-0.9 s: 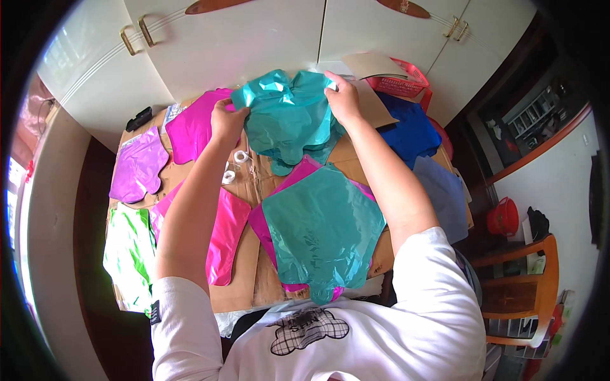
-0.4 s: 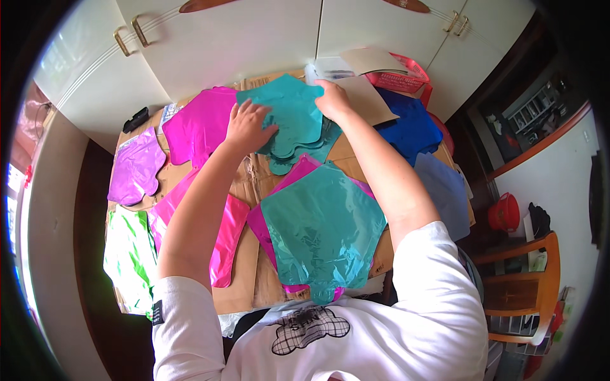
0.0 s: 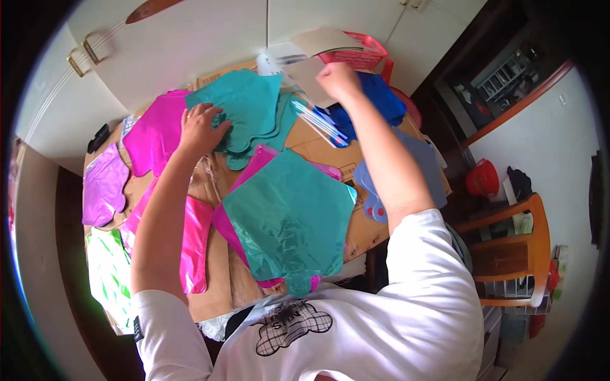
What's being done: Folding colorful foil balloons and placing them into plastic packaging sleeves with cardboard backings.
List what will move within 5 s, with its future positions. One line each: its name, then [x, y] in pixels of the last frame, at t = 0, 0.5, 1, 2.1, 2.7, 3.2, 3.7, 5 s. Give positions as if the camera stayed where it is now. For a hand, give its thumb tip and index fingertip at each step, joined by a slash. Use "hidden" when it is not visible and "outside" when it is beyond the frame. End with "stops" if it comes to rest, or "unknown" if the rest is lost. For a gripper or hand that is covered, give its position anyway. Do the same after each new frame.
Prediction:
dark blue foil balloon: [376, 100] [367, 98] [371, 103] [368, 105] [366, 103] [360, 97] [357, 80] [263, 175]
left hand: [226, 121]/[219, 108] [372, 114]/[365, 106] [362, 107]/[358, 106] [366, 106]/[348, 101] [358, 101]/[347, 97] [349, 89]/[340, 89] [349, 48]/[339, 49] [295, 221]/[300, 207]
right hand: [321, 77]/[322, 78] [373, 105]/[371, 105] [391, 110]/[388, 110] [380, 109]/[379, 99] [366, 106]/[369, 104] [356, 118]/[370, 101] [357, 119]/[369, 105] [342, 124]/[323, 156]

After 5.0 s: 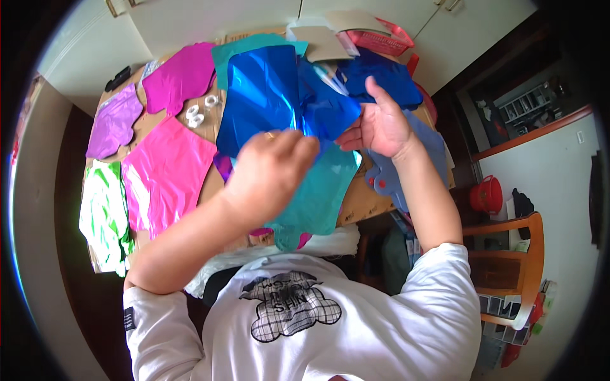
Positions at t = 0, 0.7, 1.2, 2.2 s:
dark blue foil balloon: [278, 101] [285, 169] [307, 169] [307, 169]
left hand: [299, 163]/[306, 148] [287, 219]/[289, 193] [342, 192]/[335, 175] [411, 182]/[409, 175]
right hand: [360, 86]/[338, 113] [337, 149]/[343, 146] [413, 137]/[416, 138] [441, 174]/[439, 180]

